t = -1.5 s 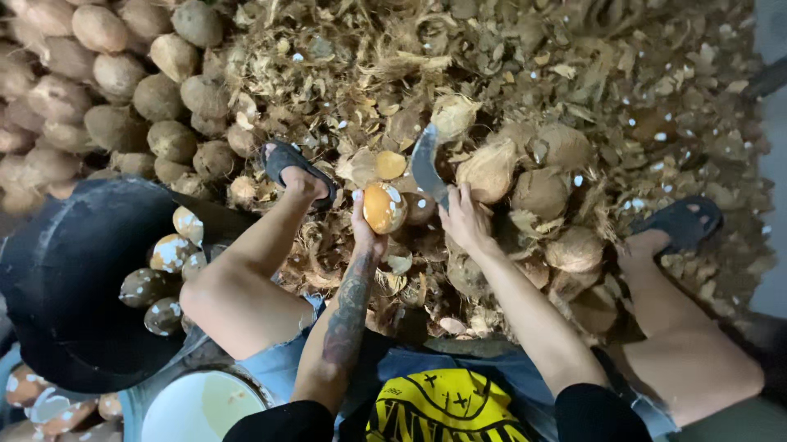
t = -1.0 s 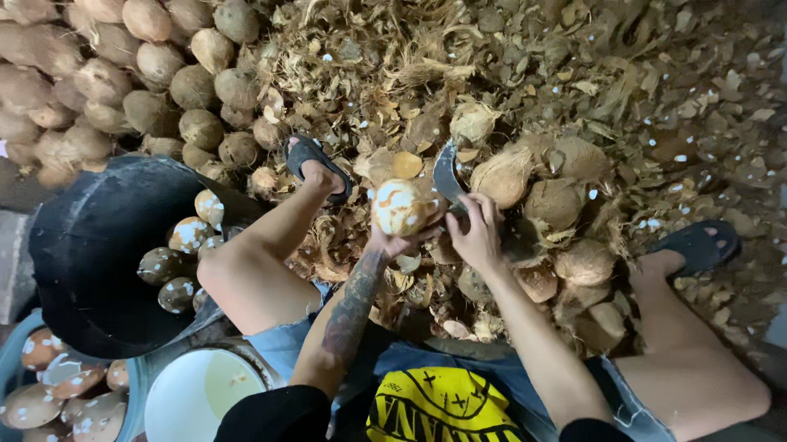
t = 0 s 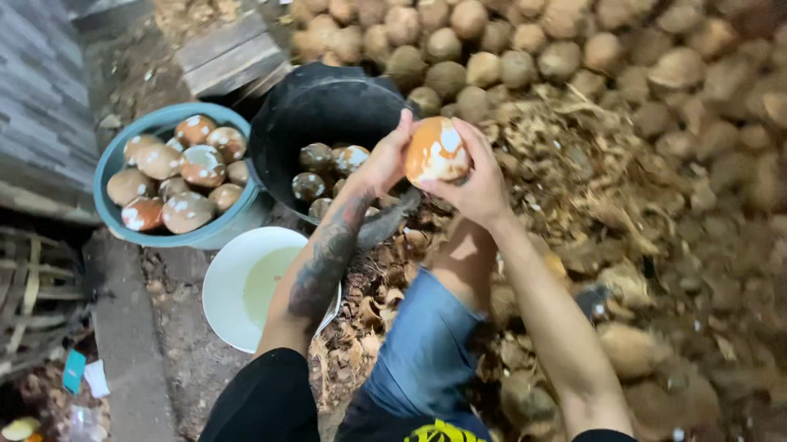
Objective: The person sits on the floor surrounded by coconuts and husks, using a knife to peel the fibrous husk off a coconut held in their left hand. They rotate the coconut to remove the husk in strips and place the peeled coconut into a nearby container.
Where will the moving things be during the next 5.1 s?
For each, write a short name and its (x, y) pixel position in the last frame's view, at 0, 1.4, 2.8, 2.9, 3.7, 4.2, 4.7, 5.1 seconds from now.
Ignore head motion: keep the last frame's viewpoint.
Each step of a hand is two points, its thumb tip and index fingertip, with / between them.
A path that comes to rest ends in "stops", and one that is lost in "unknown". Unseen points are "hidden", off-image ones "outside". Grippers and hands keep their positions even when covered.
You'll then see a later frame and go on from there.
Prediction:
peeled orange and white coconut: (437, 152) (392, 194) hidden hidden hidden hidden hidden hidden
curved knife with black handle: (590, 303) hidden (640, 396) (646, 426) outside (648, 411) (592, 364) (607, 375)
coconut with pale fibrous husk: (630, 350) (630, 350) (630, 350) (630, 350) (645, 345) (587, 303) (573, 298) (574, 300)
left hand: (419, 115)/(451, 124) (363, 157)/(377, 183) (560, 318)/(570, 285) (554, 305)/(560, 282) (631, 379)/(638, 328) (594, 307)/(607, 278) (579, 292)/(597, 271) (578, 315)/(601, 288)
right hand: (421, 194)/(457, 129) (456, 117)/(447, 123) (576, 413)/(581, 413) (583, 425)/(584, 432) (615, 437)/outside (588, 406)/(589, 413) (539, 391)/(549, 398) (543, 394)/(549, 396)

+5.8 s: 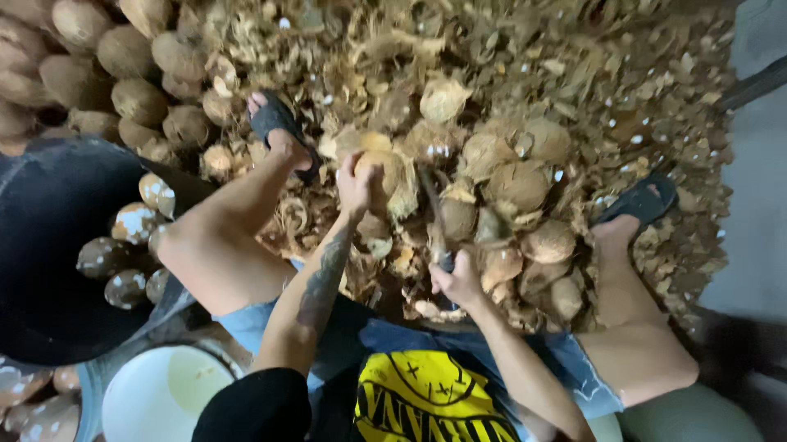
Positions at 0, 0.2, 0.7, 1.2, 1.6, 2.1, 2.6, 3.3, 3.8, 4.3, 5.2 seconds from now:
curved knife with black handle: (438, 227) (545, 276) (485, 233) (445, 234) (433, 250) (474, 165) (475, 170) (477, 182) stops
coconut with pale fibrous husk: (389, 182) (391, 179) (386, 180) (386, 184) (388, 181) (385, 181) (386, 176) (393, 198) (381, 193) (375, 193) (394, 237)
left hand: (378, 159)/(368, 146) (364, 156)/(364, 148) (383, 163)/(360, 152) (376, 160)/(362, 153) (379, 158)/(365, 150) (393, 165)/(363, 146) (379, 144)/(376, 150) (413, 170)/(404, 171) (390, 156)/(396, 167) (377, 161)/(374, 150) (385, 265)/(411, 237)
right hand: (431, 275)/(436, 279) (449, 290)/(450, 297) (445, 294)/(448, 310) (439, 287)/(442, 305) (438, 292)/(441, 299) (459, 208)/(478, 195) (459, 211)/(483, 194) (396, 198)/(399, 179) (368, 193)/(382, 194) (422, 111)/(406, 151) (403, 207)/(403, 223)

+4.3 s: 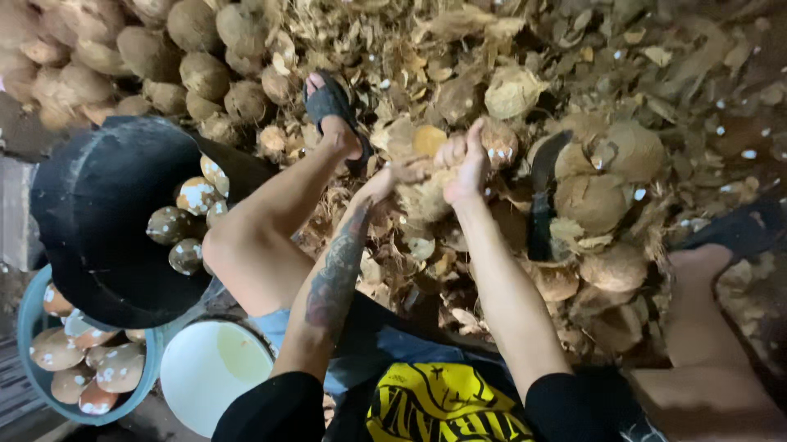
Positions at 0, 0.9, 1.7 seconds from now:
coconut with pale fibrous husk: (427, 194) (451, 252) (460, 265)
left hand: (433, 166)/(431, 148) (431, 275)/(461, 247) (465, 233)/(478, 237)
right hand: (490, 114)/(466, 158) (457, 224)/(454, 237) (747, 294)/(689, 274)

